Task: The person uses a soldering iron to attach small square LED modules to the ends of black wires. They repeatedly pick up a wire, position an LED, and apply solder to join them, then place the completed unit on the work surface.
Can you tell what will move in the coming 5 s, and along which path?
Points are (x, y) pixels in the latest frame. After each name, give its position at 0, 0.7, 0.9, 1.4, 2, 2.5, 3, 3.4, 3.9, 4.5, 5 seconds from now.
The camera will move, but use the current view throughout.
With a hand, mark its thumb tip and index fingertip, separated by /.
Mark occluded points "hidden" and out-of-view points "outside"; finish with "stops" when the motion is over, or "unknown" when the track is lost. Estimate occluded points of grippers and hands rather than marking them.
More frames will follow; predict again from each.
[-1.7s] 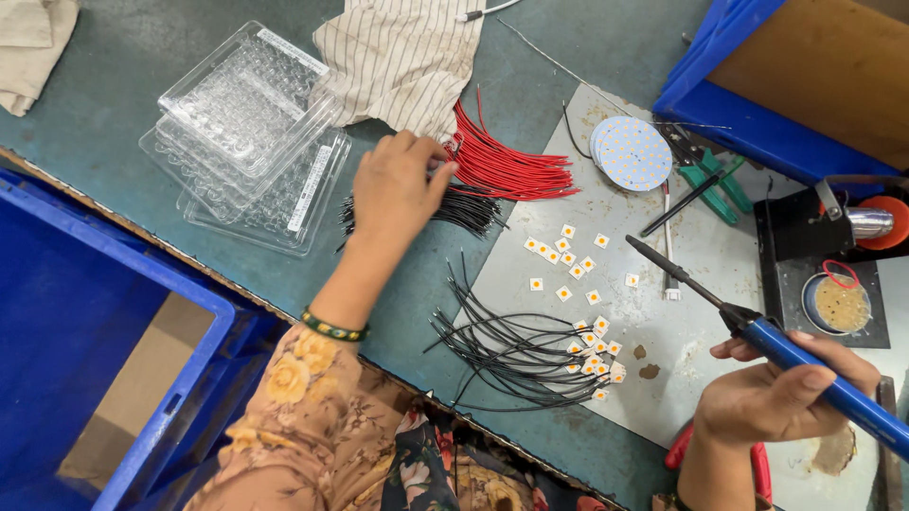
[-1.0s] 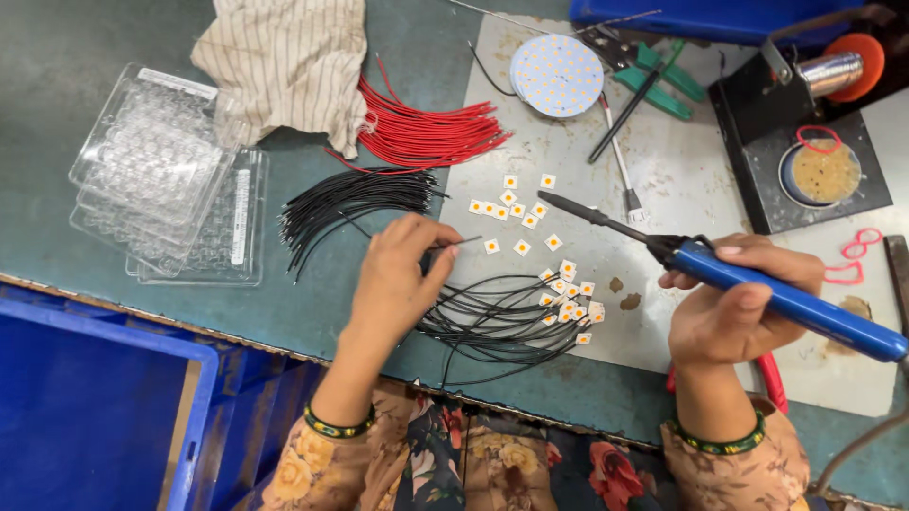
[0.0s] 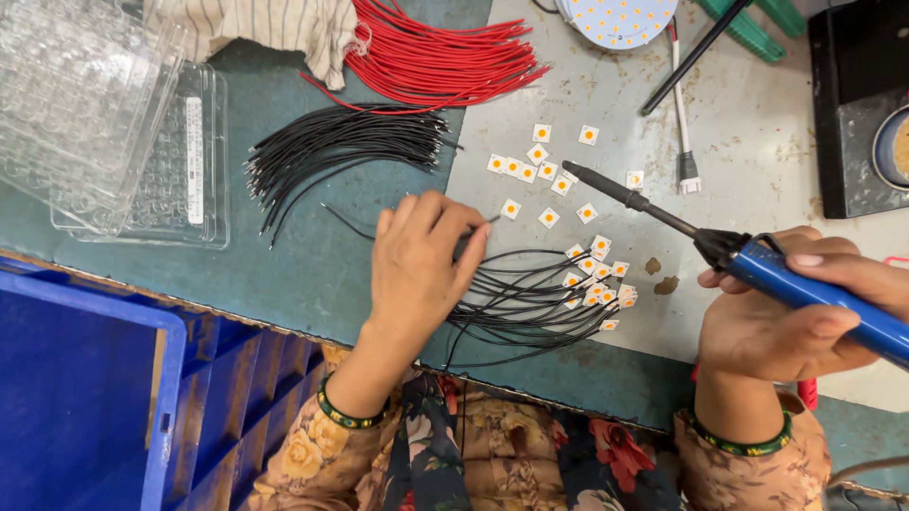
blue soldering iron: (767, 270) (673, 296) (654, 292) (647, 285) (648, 285) (664, 282) (658, 284) (652, 285) (650, 291) (623, 304) (609, 306)
black wire: (409, 241) (389, 232) (384, 232) (382, 233) (380, 232) (378, 228) (381, 239) (379, 241) (380, 245) (379, 249) (376, 259)
right hand: (835, 321)/(811, 267) (697, 329)/(719, 280) (678, 326)/(706, 278) (671, 318)/(698, 275) (679, 320)/(694, 281) (706, 318)/(708, 281) (699, 320)/(707, 281) (690, 322)/(698, 282) (686, 327)/(702, 284) (634, 335)/(669, 289) (610, 324)/(646, 281)

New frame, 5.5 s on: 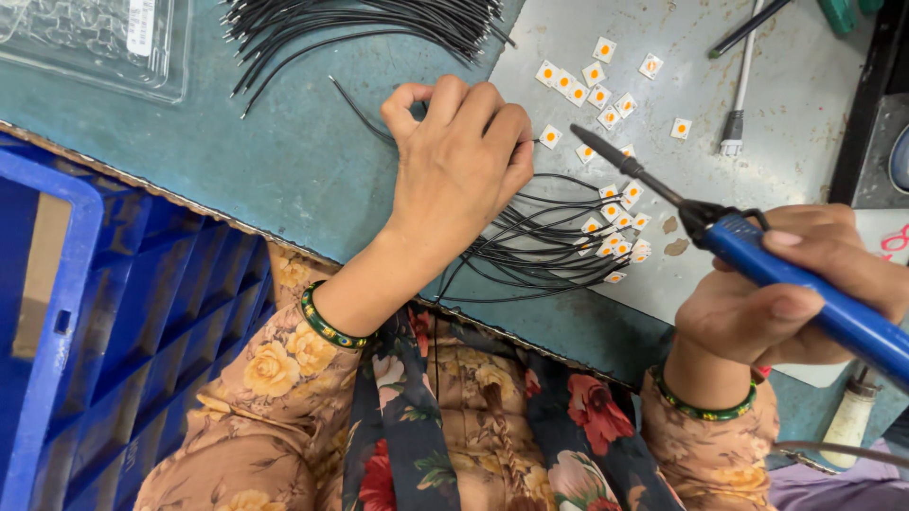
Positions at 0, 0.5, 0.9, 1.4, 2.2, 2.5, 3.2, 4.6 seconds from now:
blue soldering iron: (746, 248) (849, 225) (878, 234) (877, 232) (874, 234) (872, 242) (755, 261) (741, 248)
black wire: (423, 149) (462, 159) (518, 170) (518, 170) (518, 170) hidden hidden hidden
black wire: hidden hidden hidden hidden hidden (412, 2) (463, 141) (456, 148)
small square LED module: (550, 136) (569, 160) (601, 173) stops
left hand: (525, 139)/(517, 134) (541, 167)/(538, 159) (571, 137)/(572, 121) (567, 131)/(588, 113) outside outside (549, 151)/(562, 132) (541, 152)/(550, 137)
right hand: (797, 302)/(805, 249) outside outside outside outside outside (780, 298)/(789, 250) (767, 284)/(774, 235)

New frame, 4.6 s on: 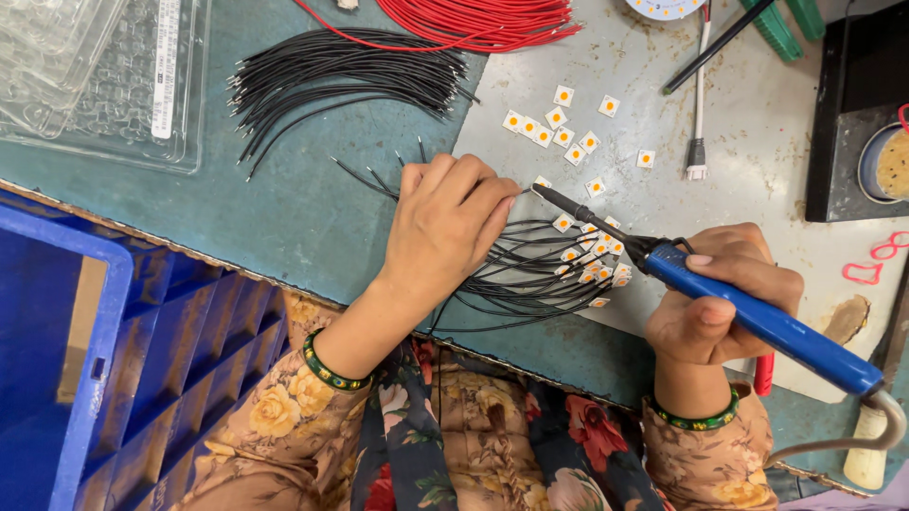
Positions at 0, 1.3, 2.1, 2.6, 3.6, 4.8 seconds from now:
blue soldering iron: (693, 280) (696, 289) (838, 282) (895, 286) (878, 274) (705, 286)
black wire: (433, 206) (436, 211) (468, 221) hidden hidden hidden
black wire: hidden hidden hidden hidden (369, 85) (427, 210)
small square LED module: (541, 186) (535, 189) (574, 232) hidden hidden hidden
small square LED module: (595, 187) (595, 187) (595, 187) (596, 188) (540, 189) (540, 189)
left hand: (510, 203)/(514, 191) (508, 206)/(507, 194) (546, 230)/(550, 219) (589, 198)/(591, 178) (431, 57)/(426, 43) (514, 214)/(511, 206)
right hand: (713, 312)/(725, 265) (707, 319)/(735, 273) outside outside outside (726, 313)/(736, 265)

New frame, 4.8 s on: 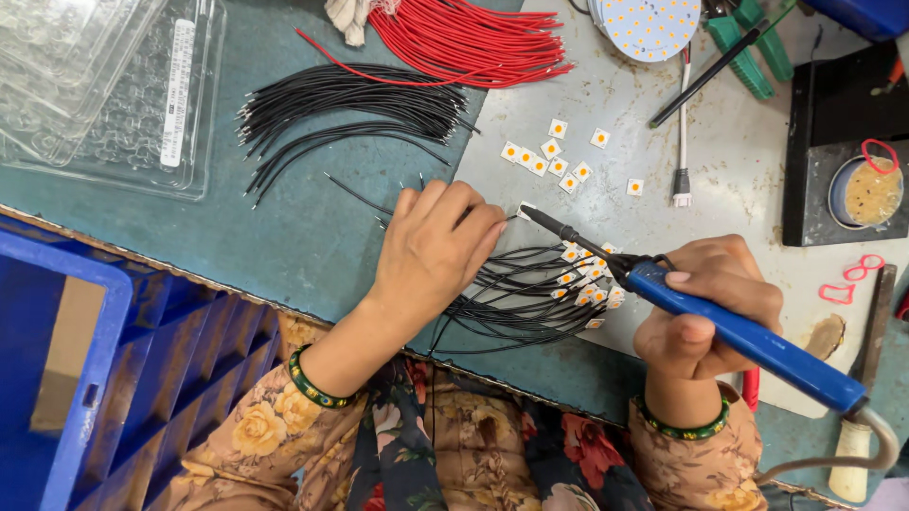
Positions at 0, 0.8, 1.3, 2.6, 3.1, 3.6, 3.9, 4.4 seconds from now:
blue soldering iron: (675, 295) (668, 291) (663, 289) (668, 304) (660, 289) (648, 294) (753, 300) (817, 290)
right hand: (693, 320)/(702, 276) (681, 314)/(693, 275) (674, 313)/(689, 274) (673, 325)/(692, 284) (674, 306)/(686, 266) (654, 308)/(675, 273) (825, 353)/(816, 313) outside/(870, 304)

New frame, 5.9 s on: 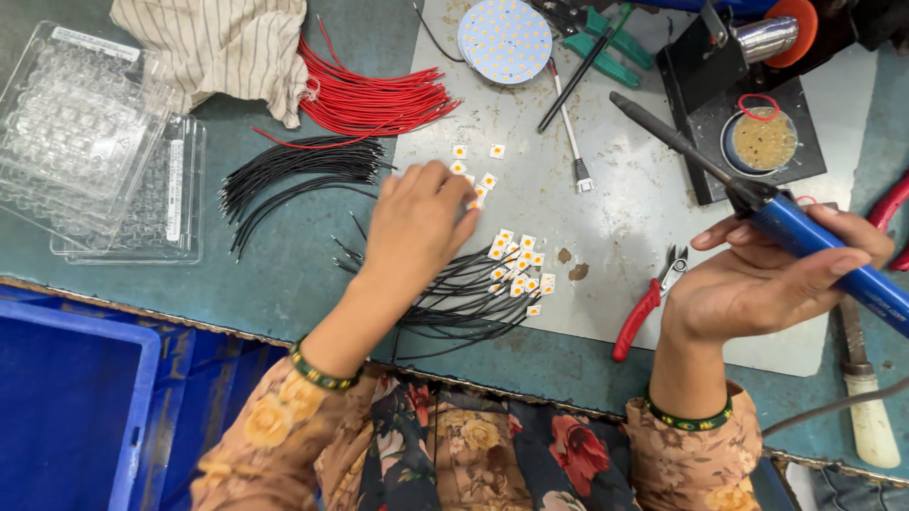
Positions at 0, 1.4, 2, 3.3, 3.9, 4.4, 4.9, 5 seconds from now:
blue soldering iron: (774, 216) (741, 197) (728, 204) (569, 284) (562, 284) (538, 282) (545, 288) (562, 285)
black wire: hidden (292, 183) (291, 182) (373, 259) stops
small square LED module: (460, 203) (460, 203) (460, 203) (460, 203) (460, 203) (460, 203) (410, 242) (411, 243)
left hand: (479, 214)/(471, 201) (342, 180)/(335, 172) (348, 171)/(340, 163) (438, 257)/(432, 248) stops
right hand: (864, 260)/(819, 219) (827, 253)/(786, 202) (813, 256)/(781, 209) (580, 287)/(599, 264) (566, 288)/(593, 263) (533, 284)/(564, 259) (549, 298)/(585, 268) (572, 294)/(602, 265)

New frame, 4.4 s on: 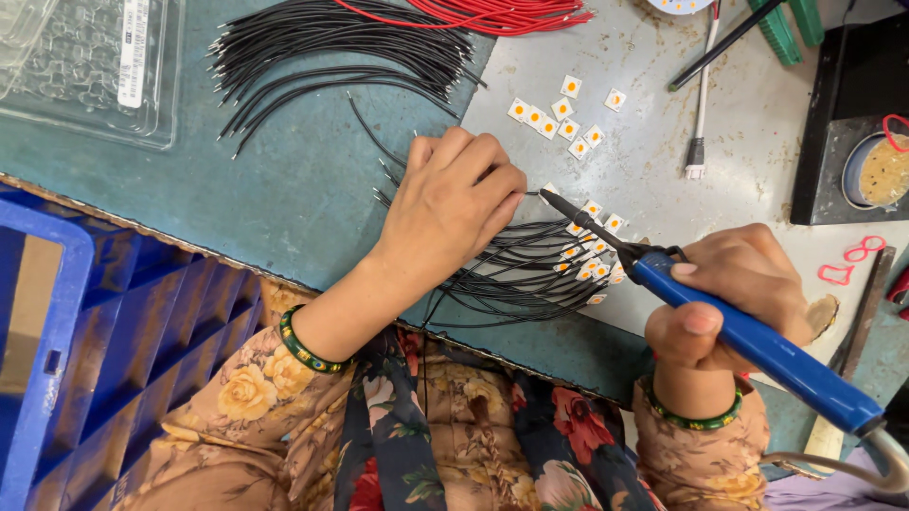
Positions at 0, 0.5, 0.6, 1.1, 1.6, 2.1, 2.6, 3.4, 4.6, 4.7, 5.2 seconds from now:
blue soldering iron: (682, 291) (694, 303) (711, 304) (768, 283) (785, 268) (808, 287) (892, 281) (896, 288) (864, 267) (860, 264) (869, 267)
black wire: (430, 179) (425, 180) (425, 180) (438, 199) hidden hidden hidden hidden hidden hidden hidden
black wire: hidden hidden hidden hidden hidden (333, 45) (519, 99) (519, 118) (509, 153) (497, 154) (488, 165)
small square LED module: (594, 136) (594, 136) (594, 136) (594, 136) (594, 136) (594, 136) (594, 136) (594, 136) (590, 178) (597, 182) (597, 182)
small square LED module: (578, 148) (578, 148) (578, 148) (578, 148) (578, 148) (578, 148) (578, 148) (559, 154) (579, 143) stops
left hand: (517, 198)/(516, 190) (515, 199)/(513, 189) (515, 199)/(513, 189) (524, 211)/(524, 200) (412, 74)/(409, 48) (414, 59)/(411, 47) (615, 117)/(616, 81) (563, 147)/(582, 140) (579, 164)/(576, 124) (588, 159)/(584, 133) (568, 183)/(567, 151)
right hand: (700, 304)/(713, 267) (727, 334)/(743, 291) (755, 337)/(761, 291) (838, 336)/(835, 289) (854, 331)/(837, 275) (867, 345)/(857, 287) outside outside outside/(888, 282) outside/(888, 281) outside

